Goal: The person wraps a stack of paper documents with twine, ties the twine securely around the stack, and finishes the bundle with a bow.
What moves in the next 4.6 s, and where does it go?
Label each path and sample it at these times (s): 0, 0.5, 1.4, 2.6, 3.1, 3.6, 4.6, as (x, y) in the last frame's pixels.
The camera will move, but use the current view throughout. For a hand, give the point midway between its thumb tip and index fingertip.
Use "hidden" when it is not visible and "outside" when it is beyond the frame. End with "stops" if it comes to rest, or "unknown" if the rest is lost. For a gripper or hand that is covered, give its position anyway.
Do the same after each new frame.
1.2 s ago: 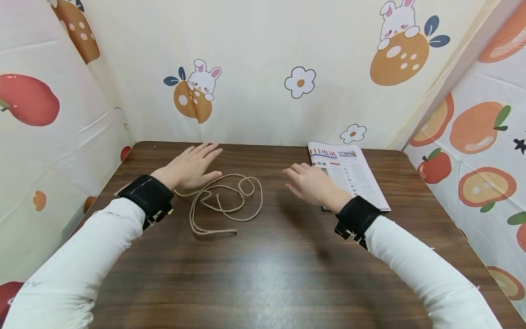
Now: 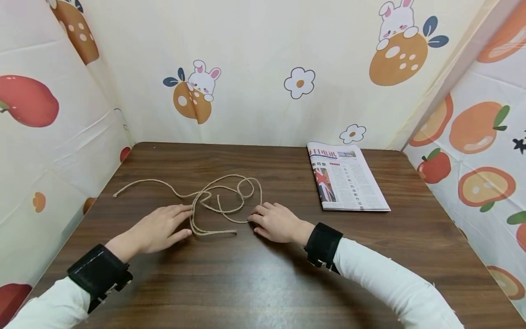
beige twine: (220, 196) (224, 197) (240, 203) (255, 206) (259, 212) (260, 215) (266, 215)
left hand: (190, 222) (193, 226) (209, 226) (238, 233) (241, 238) (241, 232) (217, 231)
right hand: (250, 225) (267, 227) (307, 227) (295, 233) (276, 243) (280, 235) (314, 230)

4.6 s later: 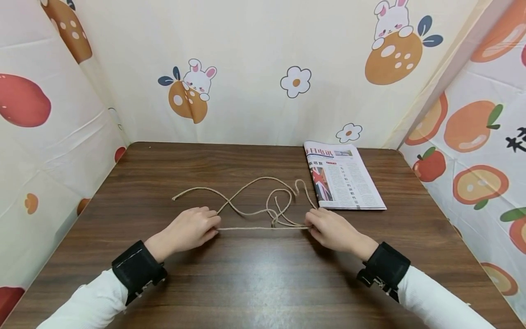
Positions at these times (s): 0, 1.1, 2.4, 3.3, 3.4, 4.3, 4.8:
beige twine: (263, 215) (266, 224) (263, 230) (261, 229) (261, 228) (262, 224) (260, 221)
left hand: (213, 232) (187, 234) (220, 203) (182, 199) (177, 200) (148, 211) (179, 206)
right hand: (311, 230) (363, 221) (331, 213) (358, 215) (361, 215) (391, 218) (362, 212)

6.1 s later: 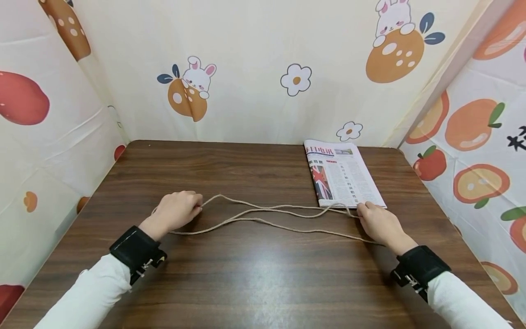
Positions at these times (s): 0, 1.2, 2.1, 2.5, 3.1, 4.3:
left hand: (198, 210) (192, 202) (229, 203) (222, 200) (177, 193) (156, 204)
right hand: (365, 218) (361, 206) (321, 212) (332, 209) (379, 201) (425, 198)

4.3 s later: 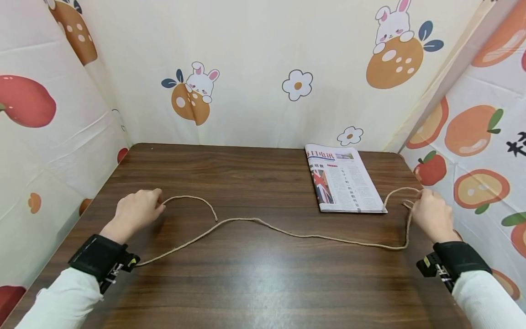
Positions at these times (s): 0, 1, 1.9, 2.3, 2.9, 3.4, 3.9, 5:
beige twine: (258, 219) (258, 219) (259, 219) (270, 221) (275, 216) stops
left hand: (159, 206) (193, 223) (201, 235) (198, 226) (181, 217) (169, 215) (171, 215) (168, 207)
right hand: (425, 202) (402, 203) (334, 235) (345, 225) (350, 220) stops

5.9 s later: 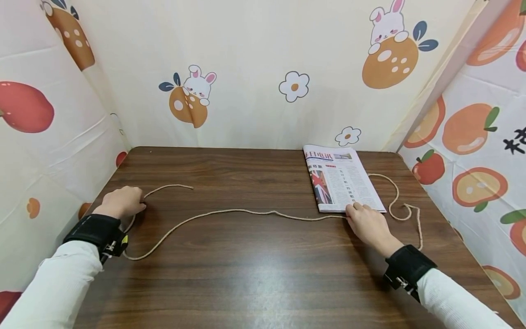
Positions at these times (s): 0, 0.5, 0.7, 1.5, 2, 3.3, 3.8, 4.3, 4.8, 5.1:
stack of folded newspapers: (342, 178) (342, 178) (342, 178) (342, 178) (342, 178) (341, 179) (341, 179) (341, 177) (325, 176) (310, 180)
left hand: (139, 206) (183, 189) (215, 185) (285, 183) (299, 183) (315, 193) (315, 188) (312, 184) (294, 185) (278, 189)
right hand: (352, 218) (357, 204) (361, 198) (371, 185) (376, 190) (374, 196) (375, 194) (370, 180) (355, 181) (341, 187)

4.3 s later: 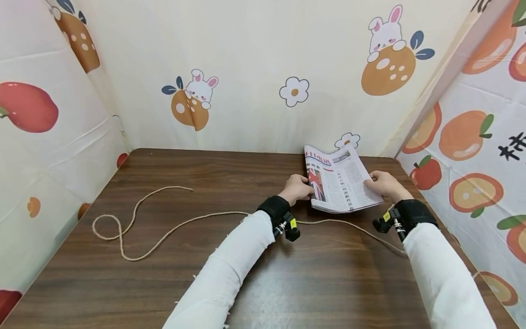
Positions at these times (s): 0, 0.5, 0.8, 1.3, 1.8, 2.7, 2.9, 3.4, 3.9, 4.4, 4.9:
beige twine: (247, 213) (247, 213) (247, 213) (247, 213) (247, 213) (247, 213) (247, 213) (247, 213) (247, 213) (247, 213) (226, 214)
stack of folded newspapers: (340, 180) (324, 180) (309, 183) (287, 197) (274, 214) (273, 220) stops
left hand: (312, 187) (294, 188) (277, 191) (253, 208) (240, 226) (236, 236) (235, 238) (233, 239) (208, 207) (180, 192) (161, 188)
right hand: (368, 184) (353, 184) (340, 190) (318, 205) (305, 223) (305, 237) (306, 239) (308, 240) (307, 228) (299, 232) (293, 237)

